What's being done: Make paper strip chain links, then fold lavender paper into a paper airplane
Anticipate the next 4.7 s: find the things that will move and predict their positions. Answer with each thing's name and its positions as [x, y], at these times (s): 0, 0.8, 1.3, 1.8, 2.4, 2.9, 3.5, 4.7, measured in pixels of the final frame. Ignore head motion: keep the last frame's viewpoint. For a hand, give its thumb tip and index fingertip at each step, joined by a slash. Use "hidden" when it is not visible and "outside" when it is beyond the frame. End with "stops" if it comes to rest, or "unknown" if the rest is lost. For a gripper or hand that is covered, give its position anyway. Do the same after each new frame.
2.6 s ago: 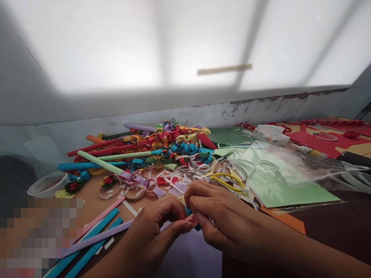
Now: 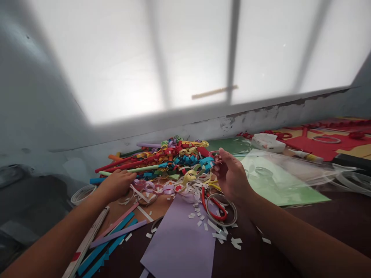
multicolored paper chain links: [213, 161] [171, 201] [171, 201] [171, 201] [171, 201] hidden hidden hidden
lavender paper sheet: [183, 239] [183, 239] [188, 248] [190, 219] [179, 178] [179, 190] [178, 212] [178, 213]
lavender and pink paper chain: [152, 187] [146, 180] [143, 184] stops
left hand: [135, 186]/[135, 180] [134, 187]/[139, 184] outside/[196, 267] [158, 208]/[161, 215] [168, 174]/[167, 173] [184, 193]/[179, 189] [178, 194]/[182, 192] [179, 194]/[182, 193]
right hand: [219, 149]/[220, 161] [184, 210]/[179, 198] [208, 228]/[198, 212] [229, 240]/[217, 230] [190, 177]/[194, 177] [178, 206]/[182, 175] [176, 216]/[178, 198] [186, 189]/[184, 179]

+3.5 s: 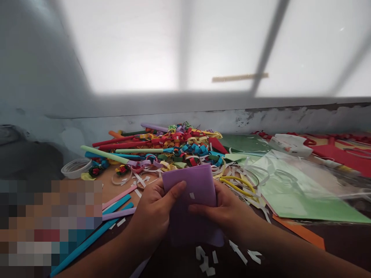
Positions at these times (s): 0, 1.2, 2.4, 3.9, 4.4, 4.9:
lavender paper sheet: [192, 204] [190, 205] [189, 208] [181, 197] [198, 192] [200, 186]
left hand: [189, 181]/[192, 179] [191, 181]/[192, 180] [191, 181]/[192, 179] [176, 155]/[166, 159] unknown
right hand: [186, 208]/[186, 186] [203, 177]/[197, 165] [200, 181]/[193, 174] [196, 191]/[194, 197] [208, 177]/[212, 182] [205, 182]/[199, 180]

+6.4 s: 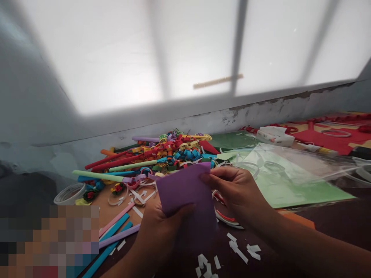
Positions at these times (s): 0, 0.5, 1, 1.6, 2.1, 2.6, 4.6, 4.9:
lavender paper sheet: [188, 205] [185, 197] [184, 192] [186, 194] [192, 203] [183, 190] [160, 172] [162, 173]
scissors with red and yellow handles: [222, 205] [222, 205] [222, 205] [222, 205] [222, 205] hidden [220, 190] [219, 190]
thin white tape roll: [227, 215] [227, 215] [227, 215] [227, 215] [227, 215] [227, 215] [227, 215] [233, 240]
left hand: [198, 201]/[192, 196] [196, 197]/[193, 194] [201, 203]/[195, 194] [199, 202]/[193, 195] [166, 187]/[159, 165] [189, 194]/[189, 191] [162, 178]/[157, 192] [162, 180]/[156, 195]
right hand: [198, 180]/[202, 181] [198, 191]/[191, 176] [196, 187]/[186, 184] [199, 173]/[198, 174] [198, 173]/[199, 181] [196, 189]/[184, 185] [227, 192]/[223, 188] [223, 201]/[222, 203]

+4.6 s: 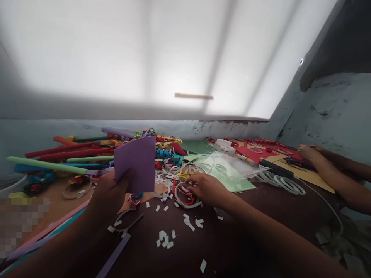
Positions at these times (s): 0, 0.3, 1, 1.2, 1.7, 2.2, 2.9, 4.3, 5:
lavender paper sheet: [136, 164] [138, 166] [133, 160] [133, 161] [126, 158] [86, 147] [74, 142] [94, 148] [97, 149]
scissors with red and yellow handles: [183, 185] [183, 185] [186, 172] [187, 166] [186, 158] [167, 155] [166, 131] [176, 140] [165, 184]
thin white tape roll: [188, 194] [188, 216] [188, 222] stops
left hand: [138, 169]/[130, 183] [137, 171]/[129, 186] [135, 167]/[126, 181] [135, 167]/[124, 182] [130, 164]/[120, 185] [105, 155]/[100, 161] [92, 152]/[86, 153] [108, 155]/[101, 165] [116, 160]/[115, 186]
right hand: [189, 186]/[186, 184] [184, 193]/[184, 195] [185, 179]/[190, 170] [189, 174]/[190, 167] [180, 164]/[187, 162] [162, 164]/[164, 157] [165, 134]/[167, 130] [165, 140]/[167, 152] [153, 204]/[166, 195]

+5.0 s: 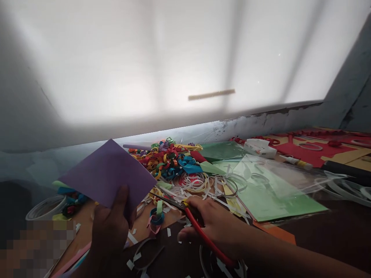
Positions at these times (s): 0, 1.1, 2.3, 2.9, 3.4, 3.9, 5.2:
lavender paper sheet: [108, 175] [105, 177] [111, 176] [113, 175] [113, 174] [142, 187] [170, 230]
scissors with red and yellow handles: [185, 208] [189, 216] [187, 219] [194, 214] [199, 211] [201, 207] [207, 182]
left hand: [129, 184]/[129, 214] [126, 182]/[116, 207] [129, 185]/[118, 202] [135, 187]/[125, 214] [137, 189]/[126, 217] [151, 199]/[148, 219] [137, 205]/[154, 189]
right hand: [173, 238]/[189, 221] [198, 222]/[191, 252] [197, 223]/[185, 254] [207, 199]/[191, 252] [211, 203]/[192, 249] [219, 198]/[199, 246] [189, 206]/[191, 202]

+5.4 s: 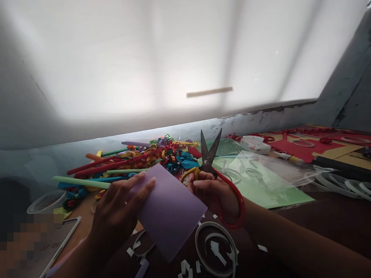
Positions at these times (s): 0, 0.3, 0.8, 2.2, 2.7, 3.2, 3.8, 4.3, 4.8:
lavender paper sheet: [166, 208] [158, 190] [117, 168] [108, 166] [108, 166] [109, 165] [109, 166] [109, 168] [145, 181]
scissors with red and yellow handles: [206, 168] [207, 173] [192, 190] [185, 206] [185, 206] [185, 206] [186, 205] [189, 202] [199, 183]
left hand: [135, 196]/[155, 181] [127, 182]/[141, 166] [145, 179]/[132, 199] [140, 178]/[126, 198] [139, 179]/[124, 198] [141, 179]/[125, 197] [142, 179]/[126, 198] [145, 185]/[130, 197] [151, 194]/[139, 207]
right hand: [190, 189]/[190, 188] [183, 195]/[191, 186] [185, 200]/[191, 222] [178, 216]/[190, 237] [178, 215]/[188, 237] [178, 215]/[187, 234] [179, 214]/[186, 232] [190, 207]/[187, 236] [200, 179]/[194, 210]

